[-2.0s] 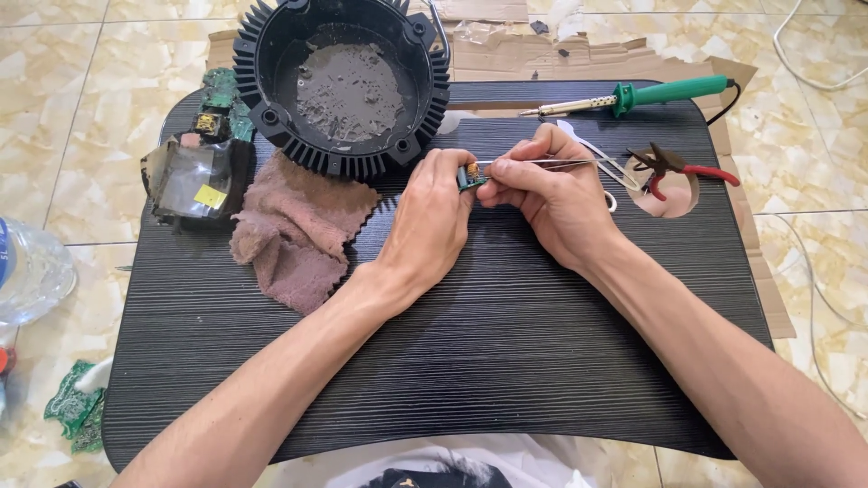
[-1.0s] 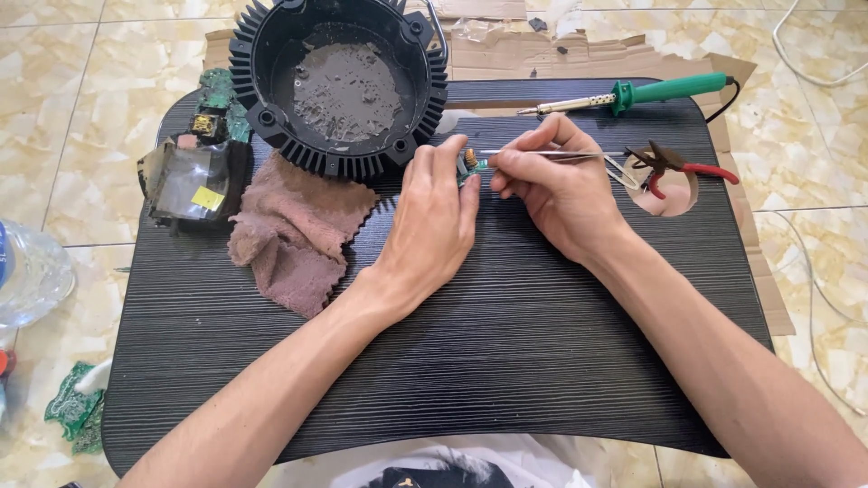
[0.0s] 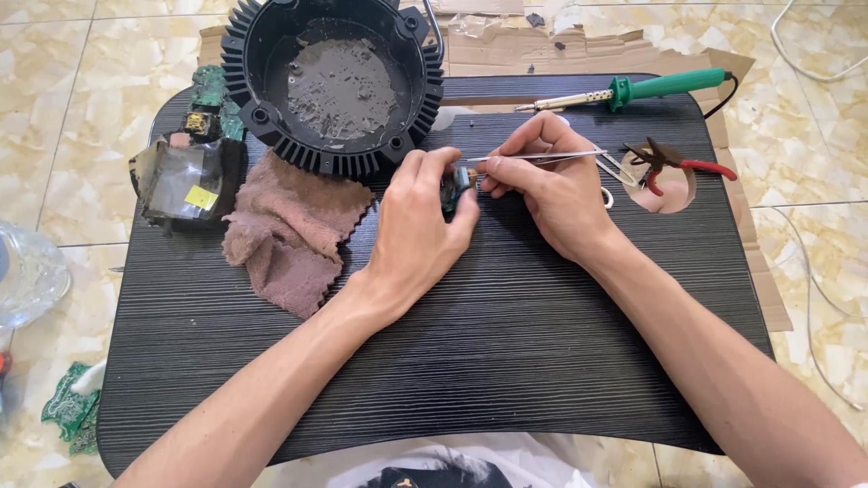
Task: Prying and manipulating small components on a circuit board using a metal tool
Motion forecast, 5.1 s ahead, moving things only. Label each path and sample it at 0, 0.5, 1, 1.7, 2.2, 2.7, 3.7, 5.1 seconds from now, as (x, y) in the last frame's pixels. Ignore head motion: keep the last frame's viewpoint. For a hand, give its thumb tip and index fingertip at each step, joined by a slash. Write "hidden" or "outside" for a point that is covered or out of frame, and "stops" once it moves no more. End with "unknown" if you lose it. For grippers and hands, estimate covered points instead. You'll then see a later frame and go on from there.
small green circuit board: (458, 183) (458, 189) (461, 180) (459, 185) (454, 189) (462, 169) (452, 167) (454, 181)
metal tweezers: (534, 157) (536, 168) (534, 163) (512, 175) (510, 175) (518, 167) stops
left hand: (470, 194)/(460, 157) (477, 194)/(451, 181) (472, 187)/(447, 176) (473, 200)/(450, 173) (476, 200)/(446, 179) (471, 179)/(453, 163) (466, 175)/(453, 154) (479, 207)/(462, 142)
right hand: (490, 161)/(504, 151) (507, 148)/(498, 165) (562, 101)/(497, 157) (487, 179)/(487, 166) (494, 174)/(479, 167) (495, 167)/(488, 148) (494, 172)/(485, 158) (493, 163)/(488, 155)

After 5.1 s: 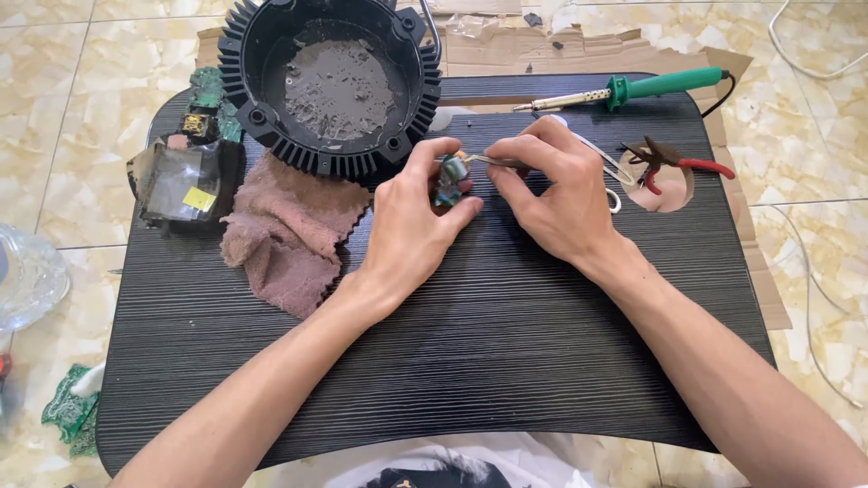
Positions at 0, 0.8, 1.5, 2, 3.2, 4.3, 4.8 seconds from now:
small green circuit board: (452, 180) (461, 195) stops
metal tweezers: (513, 164) (532, 142) (529, 157) (524, 173) (506, 221) (528, 176) (529, 187)
left hand: (477, 206)/(459, 142) (460, 210)/(467, 157) (462, 204)/(450, 179) (466, 203)/(443, 184) (463, 199)/(443, 186) (462, 196)/(452, 176) (461, 194)/(451, 176)
right hand: (491, 163)/(485, 155) (514, 159)/(490, 115) (498, 150)/(496, 147) (481, 185)/(483, 170) (473, 197)/(482, 203) (482, 181)/(486, 174) (482, 192)/(487, 184)

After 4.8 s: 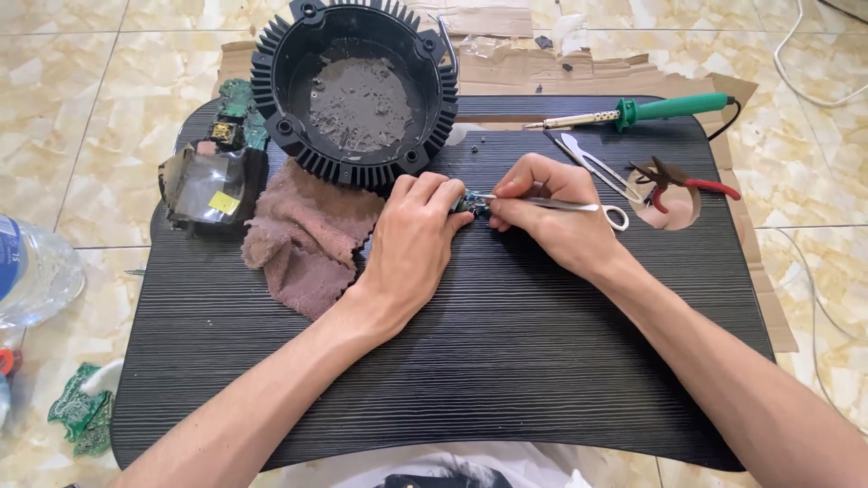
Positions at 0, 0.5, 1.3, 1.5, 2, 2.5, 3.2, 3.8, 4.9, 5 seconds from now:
metal tweezers: (540, 202) (535, 193) (537, 197) (537, 198) (544, 185) (538, 189) (536, 187) (536, 182) (507, 238) (507, 237)
right hand: (494, 206)/(499, 198) (491, 199)/(501, 191) (495, 201)/(501, 193) (496, 200)/(502, 192) (508, 186)/(517, 182) (503, 190)/(509, 187) (495, 191)/(505, 187) (499, 186)/(511, 184) (477, 217)/(486, 225) (477, 214)/(486, 223)

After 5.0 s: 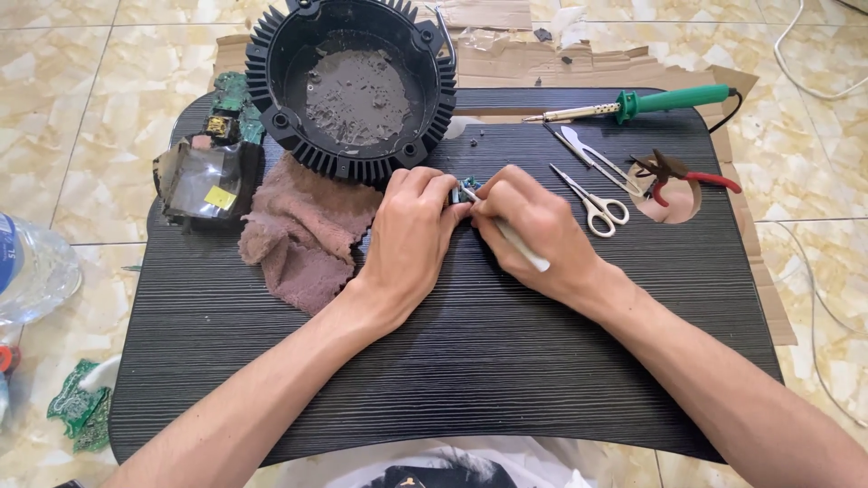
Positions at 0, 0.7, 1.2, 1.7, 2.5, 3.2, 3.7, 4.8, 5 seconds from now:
metal tweezers: (507, 230) (527, 201) (513, 224) (531, 197) (546, 182) (541, 183) (541, 186) (508, 225) (515, 221)
right hand: (478, 208)/(486, 216) (490, 197)/(495, 191) (489, 196)/(495, 203) (491, 192)/(499, 188) (511, 172)/(520, 168) (503, 184)/(512, 180) (500, 193)/(503, 185) (484, 199)/(490, 206) (482, 196)/(493, 200)

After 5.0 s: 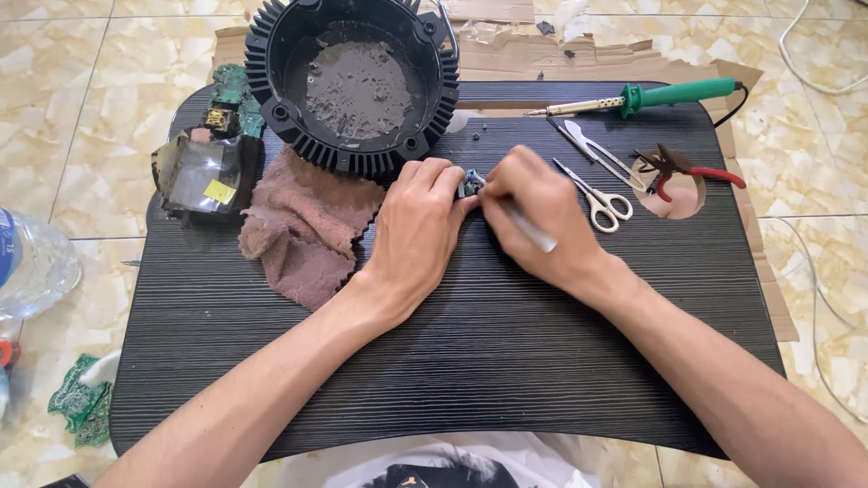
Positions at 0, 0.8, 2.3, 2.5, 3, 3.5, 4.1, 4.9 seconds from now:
metal tweezers: (517, 217) (513, 218) (530, 192) (538, 178) (540, 178) (546, 164) (539, 170) (535, 166)
right hand: (483, 191)/(495, 195) (486, 197)/(493, 208) (487, 190)/(494, 187) (494, 180)/(502, 175) (495, 183)/(503, 175) (502, 167)/(517, 162) (491, 180)/(502, 173) (487, 173)/(497, 169)

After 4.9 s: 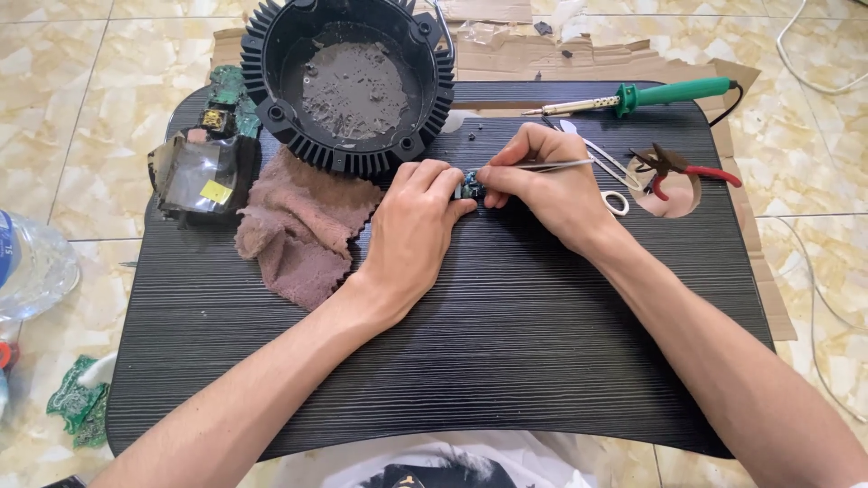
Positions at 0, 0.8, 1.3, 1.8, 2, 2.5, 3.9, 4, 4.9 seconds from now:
small green circuit board: (468, 186) (475, 189) (474, 189) (473, 188) (474, 186) (476, 188) (457, 200) (456, 208) (476, 221)
metal tweezers: (533, 167) (533, 161) (538, 162) (541, 164) (540, 161) (536, 163) (558, 144) (573, 149) (529, 141)
left hand: (481, 198)/(465, 177) (485, 202)/(466, 181) (482, 199)/(466, 181) (480, 199)/(464, 181) (482, 199)/(465, 177) (482, 199)/(466, 183) (472, 202)/(451, 193) (470, 210)/(448, 204) (481, 230)/(467, 217)
right hand: (485, 174)/(495, 169) (492, 174)/(505, 167) (497, 168)/(511, 165) (494, 175)/(508, 170) (497, 169)/(511, 165) (505, 170)/(515, 160) (528, 123)/(510, 125) (542, 124)/(520, 129) (499, 131)/(480, 140)

